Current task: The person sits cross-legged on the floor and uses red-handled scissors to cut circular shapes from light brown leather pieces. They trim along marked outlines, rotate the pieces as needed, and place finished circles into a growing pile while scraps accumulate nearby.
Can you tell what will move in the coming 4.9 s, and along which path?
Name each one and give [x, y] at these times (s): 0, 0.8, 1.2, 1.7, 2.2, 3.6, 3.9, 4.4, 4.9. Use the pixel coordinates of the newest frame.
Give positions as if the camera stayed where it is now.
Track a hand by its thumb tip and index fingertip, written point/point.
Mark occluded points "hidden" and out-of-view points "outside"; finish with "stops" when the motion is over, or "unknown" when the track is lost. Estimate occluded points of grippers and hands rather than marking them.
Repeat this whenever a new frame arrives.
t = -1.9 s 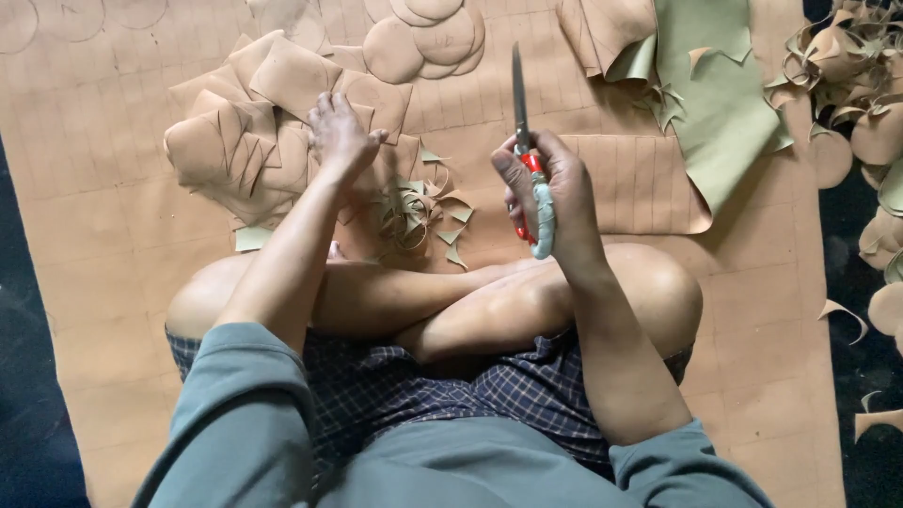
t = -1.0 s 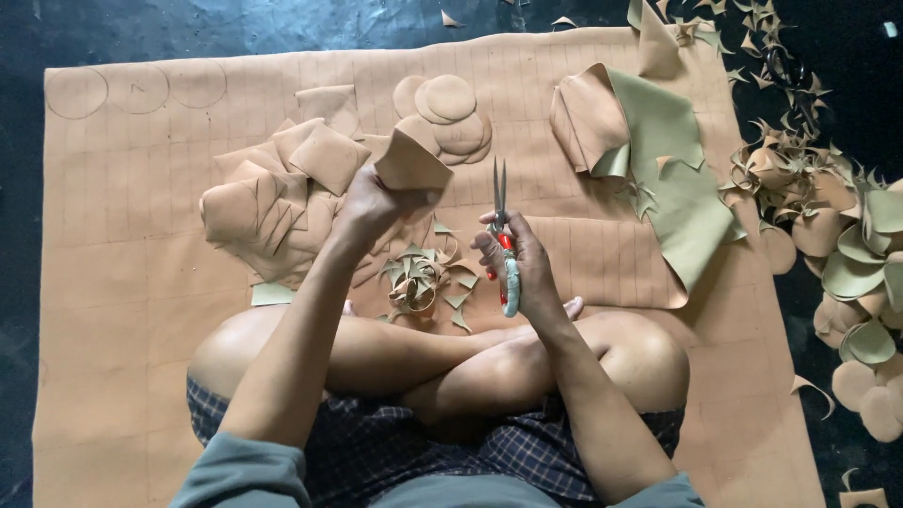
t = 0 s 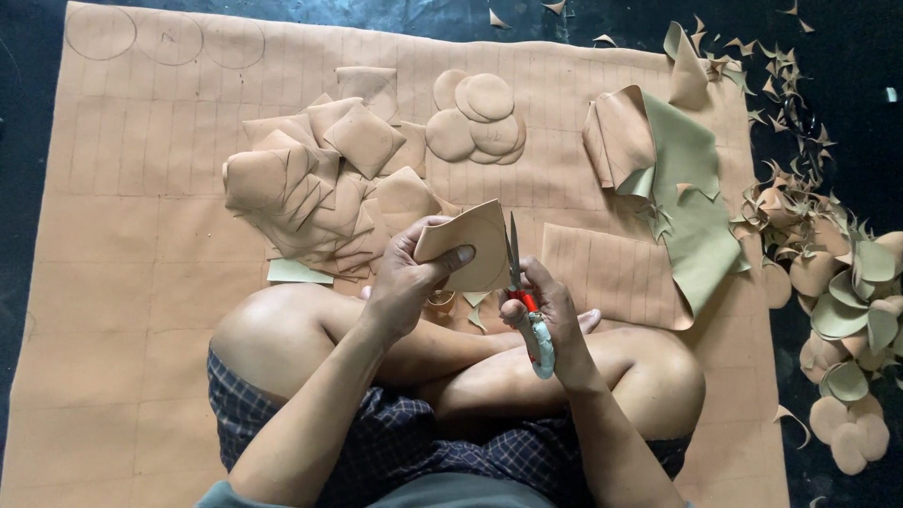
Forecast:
red-handled scissors: [521, 291] [514, 295] [514, 298] [511, 302] [511, 312] [508, 297] stops
light brown leather piece marked with a circle: [467, 250] [458, 250] [455, 257] [450, 264] [442, 275] [443, 238] [445, 241] [448, 245] [445, 252]
left hand: [475, 252]/[464, 224] [466, 255]/[453, 231] [463, 258]/[451, 235] [458, 254]/[445, 244] [452, 268]/[442, 254] [470, 236]/[452, 234] [470, 247]/[457, 234] [463, 264]/[453, 242] [460, 274]/[450, 250]
right hand: [499, 300]/[499, 274] [496, 308]/[506, 294] [491, 315]/[499, 297] [488, 321]/[494, 298] [490, 336]/[492, 308] [487, 311]/[486, 294] [488, 315]/[487, 293] [490, 317]/[487, 299] [491, 324]/[492, 304]

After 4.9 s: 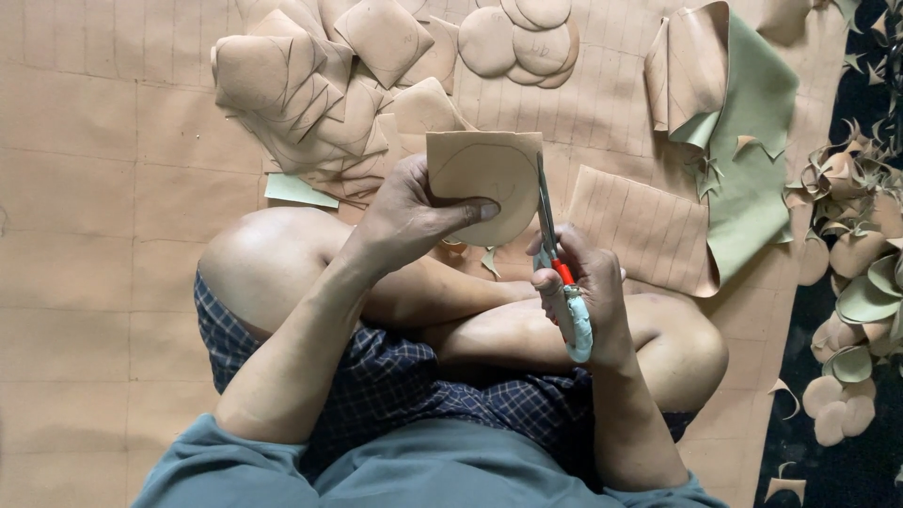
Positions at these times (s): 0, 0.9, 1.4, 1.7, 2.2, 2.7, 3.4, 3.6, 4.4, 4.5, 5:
red-handled scissors: [553, 254] [547, 258] [539, 264] [536, 263] [550, 254] [533, 258] [541, 256] stops
light brown leather piece marked with a circle: [485, 186] [477, 183] [472, 193] [470, 201] [482, 169] [478, 167] [481, 176] [483, 177] [479, 185] [483, 189] [483, 194]
left hand: [499, 215]/[492, 185] [492, 194]/[480, 165] [500, 208]/[488, 179] [499, 217]/[491, 187] [457, 151]/[452, 134] [506, 180]/[486, 159] [509, 200]/[491, 166] [508, 200]/[494, 169] [504, 196]/[483, 189] [514, 198]/[489, 189] [504, 202]/[488, 178]
right hand: [533, 280]/[530, 254] [519, 274]/[523, 254] [515, 290]/[519, 257] [512, 289]/[518, 255] [526, 271]/[525, 252] [513, 275]/[510, 247] [513, 272]/[517, 247] [523, 274]/[517, 251] [511, 282]/[515, 250] [517, 283]/[514, 247] [519, 287]/[514, 253]

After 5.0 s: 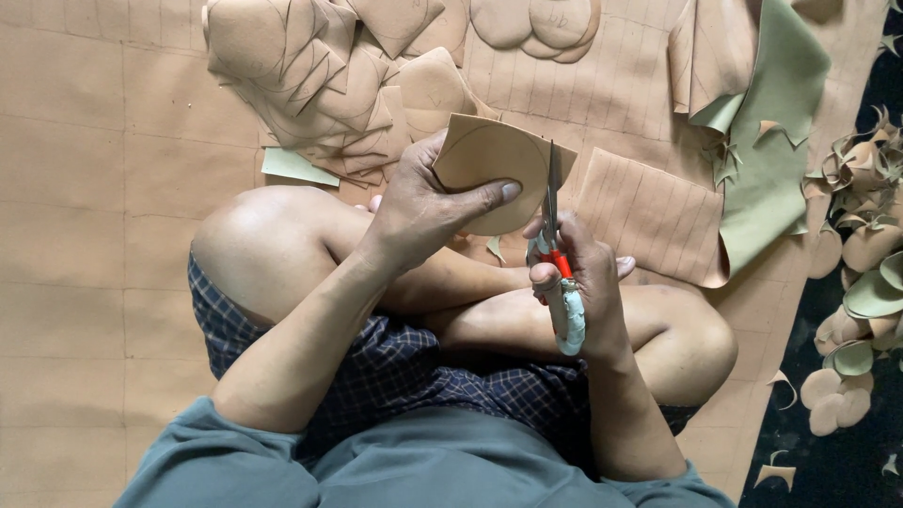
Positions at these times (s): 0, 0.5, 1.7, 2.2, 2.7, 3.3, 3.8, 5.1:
red-handled scissors: [553, 248] [545, 254] [541, 253] [542, 254] [545, 259] [550, 264] [567, 251] [535, 253]
light brown leather piece marked with a circle: [495, 174] [481, 174] [479, 184] [482, 191] [481, 205] [480, 216] [485, 229] [482, 186]
left hand: [518, 183]/[502, 156] [511, 174]/[492, 150] [508, 182]/[495, 152] [513, 195]/[504, 157] [515, 210]/[509, 174] [518, 231]/[514, 183] [517, 255]/[518, 203] [504, 170]/[481, 147]
right hand: [531, 275]/[525, 237] [517, 276]/[522, 240] [514, 274]/[517, 245] [515, 274]/[516, 242] [520, 288]/[520, 249] [530, 292]/[528, 259] [537, 269]/[534, 239] [516, 274]/[512, 234]

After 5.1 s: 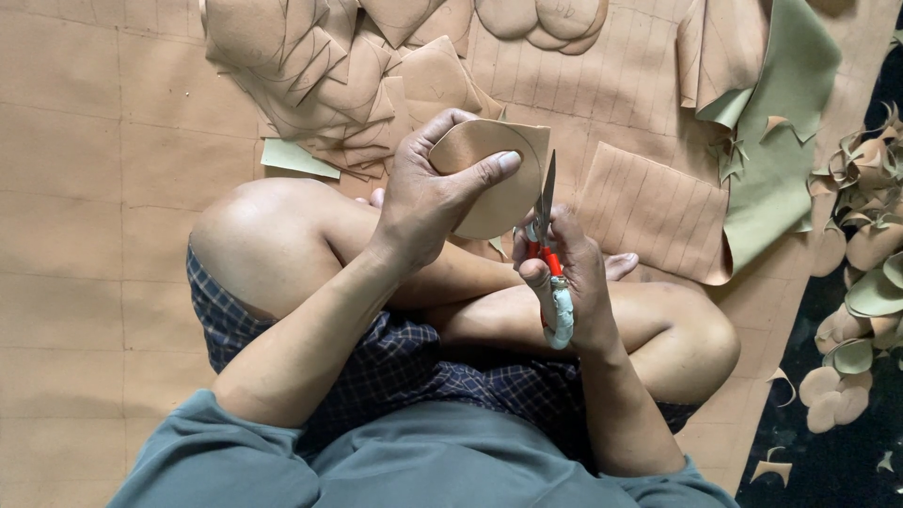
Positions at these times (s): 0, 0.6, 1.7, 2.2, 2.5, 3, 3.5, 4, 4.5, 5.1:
red-handled scissors: [542, 246] [538, 240] [543, 250] [545, 252] [546, 257] stops
light brown leather piece marked with a circle: [490, 176] [487, 175] [486, 181] [488, 188] [483, 188] [480, 195] [479, 201] [475, 207] [474, 215] [473, 221]
left hand: [512, 160]/[489, 136] [505, 154]/[481, 140] [508, 162]/[483, 144] [516, 174]/[495, 154] [511, 179]/[494, 158] [506, 171]/[496, 161] [505, 177]/[493, 172] [500, 183]/[493, 177] [512, 194]/[501, 187] [508, 203]/[501, 194]
right hand: [523, 266]/[518, 226] [516, 260]/[519, 230] [517, 266]/[523, 232] [518, 268]/[523, 235] [520, 286]/[523, 243] [522, 287]/[524, 248] [520, 296]/[523, 255] stops

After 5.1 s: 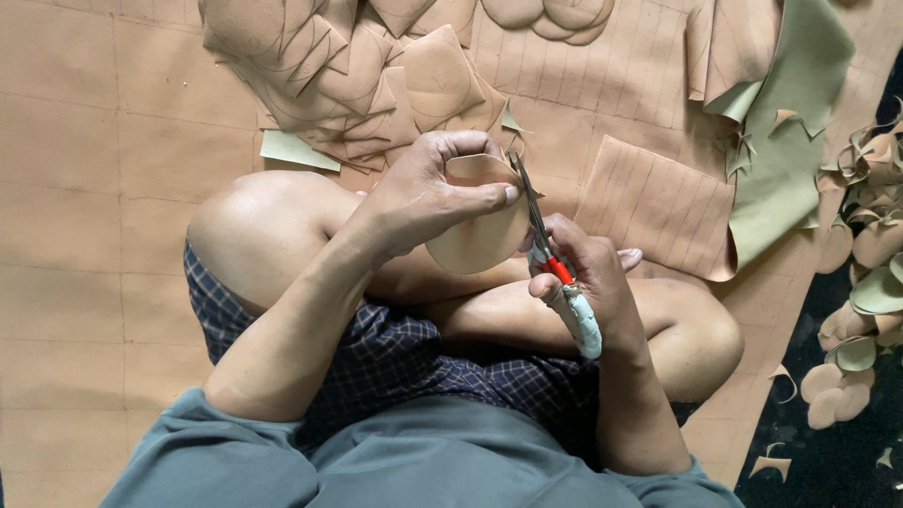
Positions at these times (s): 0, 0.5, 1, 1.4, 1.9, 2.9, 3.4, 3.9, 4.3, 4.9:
red-handled scissors: [547, 255] [548, 261] [549, 266] [551, 265] [601, 175] [690, 107] [619, 101] [568, 108] [615, 52] [631, 10]
light brown leather piece marked with a circle: [477, 213] [471, 215] [468, 219] [467, 220] [480, 198] outside stops
light brown leather piece marked with a circle: [440, 73] [440, 73] [440, 73] [440, 73] [440, 73] [440, 73] [440, 73] [440, 73] [440, 73] [457, 24]
left hand: [513, 194]/[506, 186] [514, 201]/[507, 192] [515, 200]/[512, 199] [510, 200]/[506, 198] [493, 184]/[505, 170] [834, 399]/[894, 410] unknown
right hand: [523, 287]/[524, 248] [525, 305]/[525, 256] [522, 303]/[523, 258] [525, 290]/[529, 263] [579, 166]/[563, 163] [703, 78]/[665, 86] [608, 78]/[589, 92] [534, 114]/[555, 100] [572, 58]/[605, 29] [605, 13]/outside

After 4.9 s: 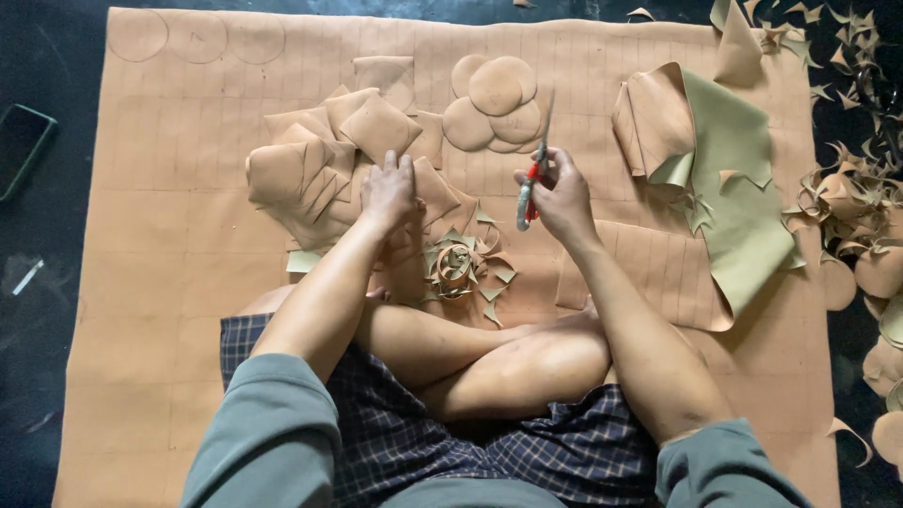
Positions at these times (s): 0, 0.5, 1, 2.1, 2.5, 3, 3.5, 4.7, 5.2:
red-handled scissors: [536, 167] [507, 202] [542, 180] [511, 260] [510, 263] [509, 263] [507, 269] [502, 279] [510, 280]
light brown leather piece marked with a circle: [422, 193] [427, 211] [460, 176] [442, 208] [440, 209] [440, 213] [441, 223] [436, 251] [429, 245]
left hand: [423, 205]/[404, 158] [419, 204]/[431, 188] [445, 148]/[445, 170] [460, 198]/[443, 179] [455, 202]/[442, 181] [453, 207]/[445, 185] [453, 213]/[448, 190] [456, 233]/[447, 232] [453, 227]/[453, 218]
right hand: [517, 172]/[536, 158] [496, 215]/[499, 192] [517, 186]/[523, 164] [488, 278]/[493, 258] [487, 284]/[490, 267] [484, 282]/[495, 274] [483, 290]/[497, 272] [480, 308]/[486, 281] [485, 306]/[494, 279]

